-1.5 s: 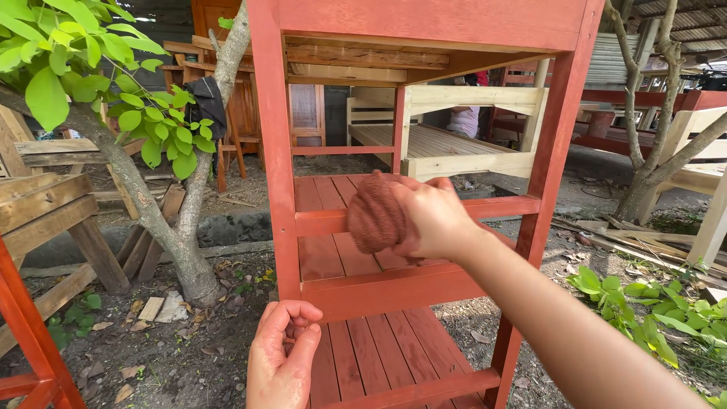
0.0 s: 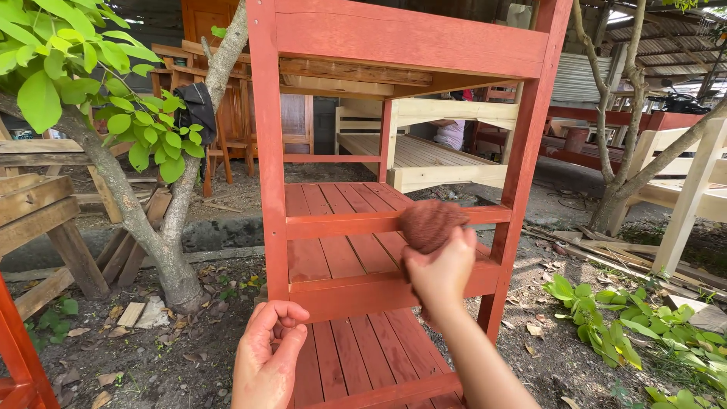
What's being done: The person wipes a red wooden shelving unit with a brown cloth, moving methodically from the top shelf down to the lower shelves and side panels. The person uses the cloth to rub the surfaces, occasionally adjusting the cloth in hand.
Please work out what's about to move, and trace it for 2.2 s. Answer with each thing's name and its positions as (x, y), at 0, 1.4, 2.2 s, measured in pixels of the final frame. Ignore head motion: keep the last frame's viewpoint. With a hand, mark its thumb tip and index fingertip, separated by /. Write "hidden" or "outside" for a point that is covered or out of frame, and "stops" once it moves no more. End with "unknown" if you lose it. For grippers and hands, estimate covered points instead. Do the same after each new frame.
brown cloth: (433, 227) (319, 246) (401, 302)
left hand: (305, 329)/(304, 320) (288, 332)/(286, 323) (258, 318)/(253, 308)
right hand: (407, 246)/(439, 232) (289, 257)/(345, 231) (395, 313)/(401, 252)

